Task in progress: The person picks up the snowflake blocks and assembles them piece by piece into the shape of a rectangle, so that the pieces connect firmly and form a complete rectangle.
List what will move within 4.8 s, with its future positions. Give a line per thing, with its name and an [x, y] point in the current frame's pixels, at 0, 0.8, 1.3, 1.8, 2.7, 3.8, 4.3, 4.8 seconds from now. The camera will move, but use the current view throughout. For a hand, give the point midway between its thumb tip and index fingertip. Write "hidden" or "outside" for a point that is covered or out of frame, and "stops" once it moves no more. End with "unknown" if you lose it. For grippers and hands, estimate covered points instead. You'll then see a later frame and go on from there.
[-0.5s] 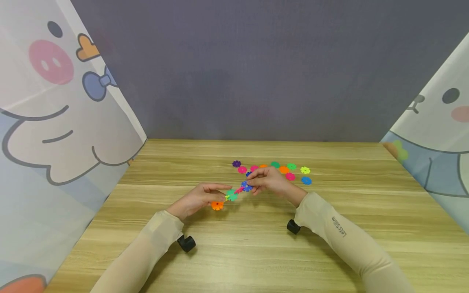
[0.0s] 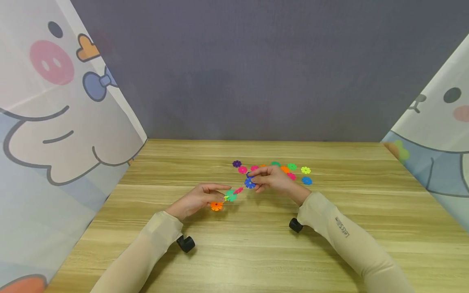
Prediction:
multicolored snowflake block chain: [231, 195] [231, 194] [231, 192] [232, 193] [230, 193] [221, 192] stops
periwinkle blue snowflake block: [250, 183] [247, 182] [244, 182] [245, 184] [244, 184] [233, 179] stops
left hand: [226, 196] [226, 195] [226, 194] [226, 194] [225, 193] [215, 193] stops
right hand: [250, 181] [248, 182] [246, 183] [248, 184] [246, 183] [241, 168] [237, 166] [236, 164]

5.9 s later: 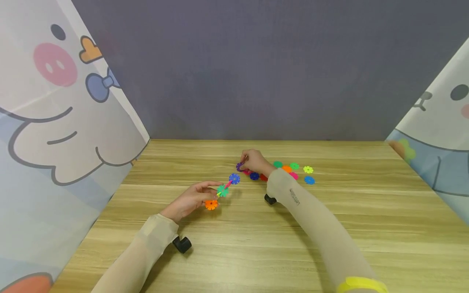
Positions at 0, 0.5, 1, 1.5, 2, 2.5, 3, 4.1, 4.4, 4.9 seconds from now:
multicolored snowflake block chain: [223, 191] [224, 190] [225, 190] [228, 193] [230, 194] [230, 196] [231, 197] [225, 198] [225, 198] [231, 196]
periwinkle blue snowflake block: [234, 178] [237, 178] [238, 178] [241, 181] [243, 184] [244, 185] [245, 188] [240, 189] [240, 188] [246, 183]
dark purple snowflake block: [240, 166] [241, 172] [248, 172] [251, 178] [252, 180] [251, 181] [252, 184] [246, 185] [246, 185] [249, 178]
left hand: [218, 194] [219, 193] [220, 193] [223, 194] [225, 196] [226, 198] [226, 199] [231, 192] [230, 188] [237, 187]
right hand: [240, 168] [242, 173] [250, 173] [254, 178] [256, 182] [256, 183] [255, 185] [248, 187] [250, 185] [253, 181]

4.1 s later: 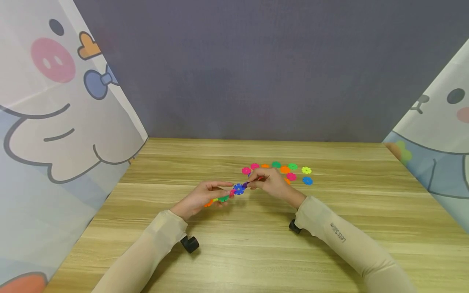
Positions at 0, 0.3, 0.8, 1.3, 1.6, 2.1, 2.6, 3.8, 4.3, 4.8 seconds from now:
dark purple snowflake block: [245, 185] [245, 184] [249, 177] [247, 178] [245, 177] [241, 175] [239, 176] stops
right hand: [248, 186] [249, 185] [252, 180] [249, 179] [249, 176] [251, 171] [250, 167] [245, 172] [247, 172] [248, 171]

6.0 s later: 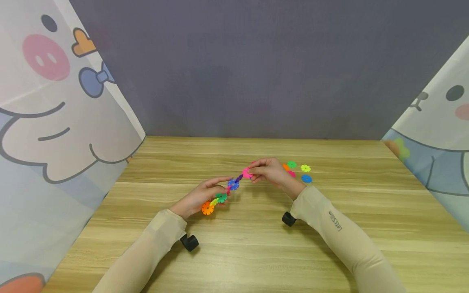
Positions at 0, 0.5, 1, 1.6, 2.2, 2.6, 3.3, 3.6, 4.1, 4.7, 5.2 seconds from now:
left hand: [228, 186] [228, 186] [227, 185] [231, 183] [232, 184] [233, 186] [235, 187] [234, 189] [236, 190] [239, 189] [239, 187]
right hand: [248, 171] [247, 174] [246, 174] [249, 174] [248, 175] [248, 175] [250, 177] [249, 180] [247, 182] [244, 181] [244, 179]

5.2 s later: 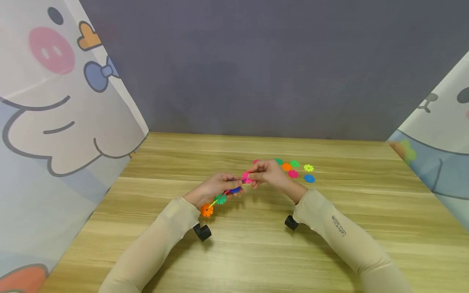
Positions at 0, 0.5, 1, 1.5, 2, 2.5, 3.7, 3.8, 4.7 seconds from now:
multicolored snowflake block chain: [221, 199] [223, 198] [222, 195] [220, 196] [221, 197] [222, 196] [225, 195] [227, 195] [229, 194]
periwinkle blue snowflake block: [235, 190] [235, 186] [232, 181] [229, 181] [229, 182] [229, 181] [231, 179] stops
dark purple snowflake block: [243, 181] [241, 177] [236, 172] [233, 172] [232, 173] [233, 172] [234, 170] stops
pink snowflake block: [247, 178] [244, 173] [239, 167] [236, 166] [235, 166] [235, 166] stops
dark blue snowflake block: hidden hidden [256, 174] [256, 174] [256, 174] [256, 175] [251, 169] [250, 168] [247, 165]
left hand: [242, 185] [239, 182] [235, 173] [231, 168] [231, 168] [230, 167] [232, 165] stops
right hand: [247, 178] [250, 168] [256, 166] [256, 169] [256, 173] [257, 177] [253, 172] [252, 171] [250, 168]

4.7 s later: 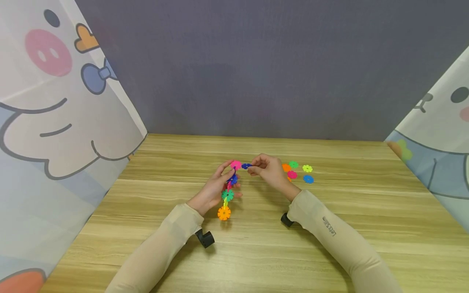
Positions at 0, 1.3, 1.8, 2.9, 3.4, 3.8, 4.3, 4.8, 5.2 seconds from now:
multicolored snowflake block chain: [228, 195] [229, 198] [227, 198] [225, 198] [222, 200] stops
periwinkle blue snowflake block: [233, 180] [235, 182] [232, 182] [228, 183] stops
pink snowflake block: [237, 164] [237, 167] [234, 167] [229, 167] stops
dark blue snowflake block: [245, 166] [245, 168] [243, 169] [238, 170] stops
right hand: [249, 169] [245, 171] [249, 168] [266, 174] [266, 177] [266, 179] [265, 178] [264, 183] [264, 184]

